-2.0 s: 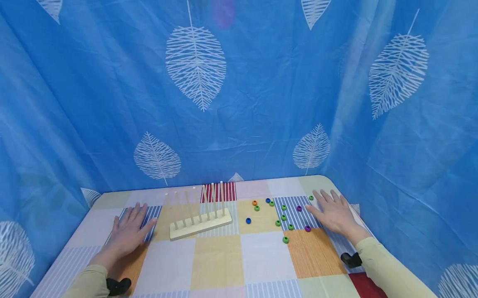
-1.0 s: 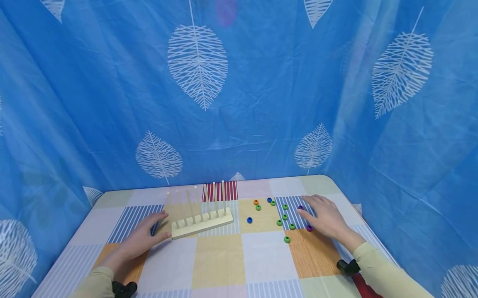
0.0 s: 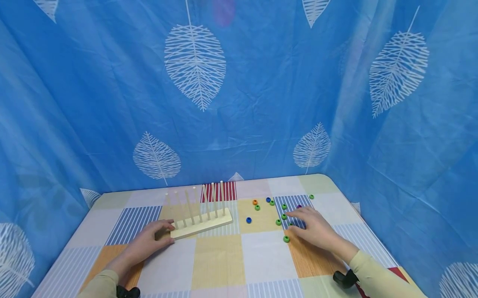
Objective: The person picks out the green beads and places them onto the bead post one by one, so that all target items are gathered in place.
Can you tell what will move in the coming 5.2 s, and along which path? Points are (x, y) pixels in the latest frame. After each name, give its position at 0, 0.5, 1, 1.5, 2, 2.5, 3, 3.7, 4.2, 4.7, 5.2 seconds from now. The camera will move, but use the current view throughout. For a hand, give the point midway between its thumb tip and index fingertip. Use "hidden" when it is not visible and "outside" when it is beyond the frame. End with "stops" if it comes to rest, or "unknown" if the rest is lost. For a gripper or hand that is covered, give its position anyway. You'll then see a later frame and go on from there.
green bead: (286, 238) (286, 238) (286, 238) (286, 238) (286, 238) (286, 238) (286, 238) (286, 238) (286, 239) (284, 224) (268, 196)
right hand: (290, 221) (287, 229) (287, 237) (287, 239) (287, 238) (288, 239) (288, 239) (288, 240) (288, 241) (287, 226) (270, 199)

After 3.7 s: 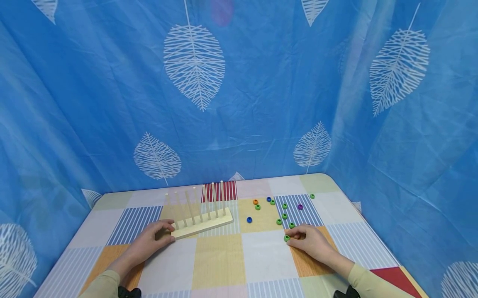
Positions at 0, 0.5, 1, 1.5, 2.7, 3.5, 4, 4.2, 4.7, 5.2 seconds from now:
green bead: (287, 238) (286, 238) (284, 224) (268, 196) (225, 179) (207, 178) (195, 180) (192, 180) (180, 184) (170, 188)
right hand: (289, 240) (289, 241) (287, 226) (270, 199) (227, 181) (209, 180) (196, 182) (193, 182) (181, 187) (171, 191)

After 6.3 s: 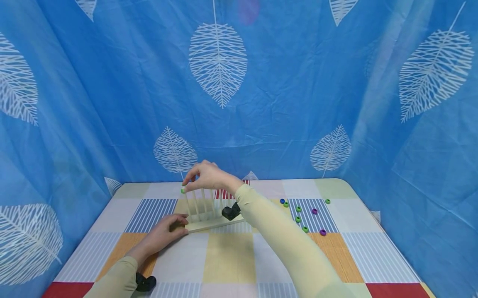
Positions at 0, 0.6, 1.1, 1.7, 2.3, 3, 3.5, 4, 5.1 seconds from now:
green bead: (183, 190) (191, 221) stops
right hand: (185, 189) (200, 183) (225, 179) (256, 183) (277, 206) (302, 223) (311, 228) stops

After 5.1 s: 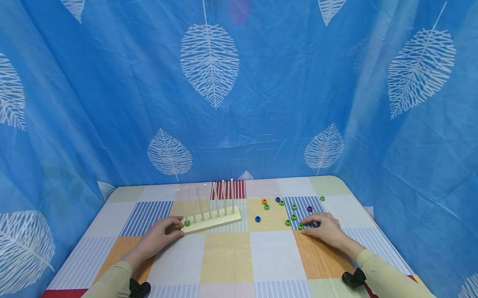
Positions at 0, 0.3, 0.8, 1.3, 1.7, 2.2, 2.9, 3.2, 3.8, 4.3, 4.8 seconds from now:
green bead: (301, 227) (301, 227) (301, 227) (301, 227) (301, 227) (301, 227) (301, 227) (301, 223) (293, 208) (278, 194) (264, 187)
right hand: (304, 229) (304, 229) (303, 229) (304, 229) (304, 229) (304, 229) (304, 228) (304, 224) (296, 210) (281, 196) (267, 189)

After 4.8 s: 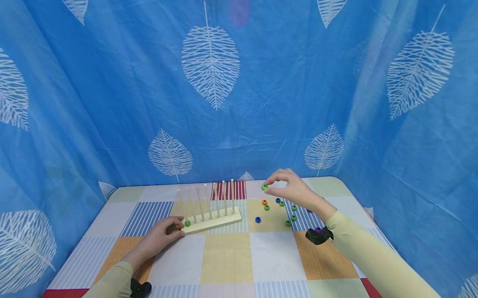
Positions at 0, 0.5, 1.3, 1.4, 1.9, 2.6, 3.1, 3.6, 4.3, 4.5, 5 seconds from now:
green bead: (264, 187) (251, 182) (228, 177) (226, 177) (212, 178) (197, 178) (186, 183) (179, 186) (178, 188) stops
right hand: (267, 189) (253, 183) (230, 179) (227, 179) (214, 180) (199, 181) (187, 185) (181, 187) stops

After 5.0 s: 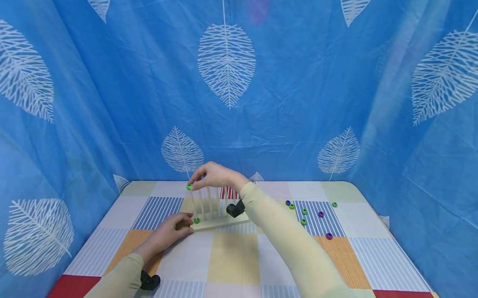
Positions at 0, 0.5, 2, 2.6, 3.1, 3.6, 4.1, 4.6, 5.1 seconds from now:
green bead: (189, 187) (196, 217) stops
right hand: (191, 188) (191, 186) (237, 171) (255, 174) (271, 183) (284, 194) (294, 206) (304, 212) (307, 215)

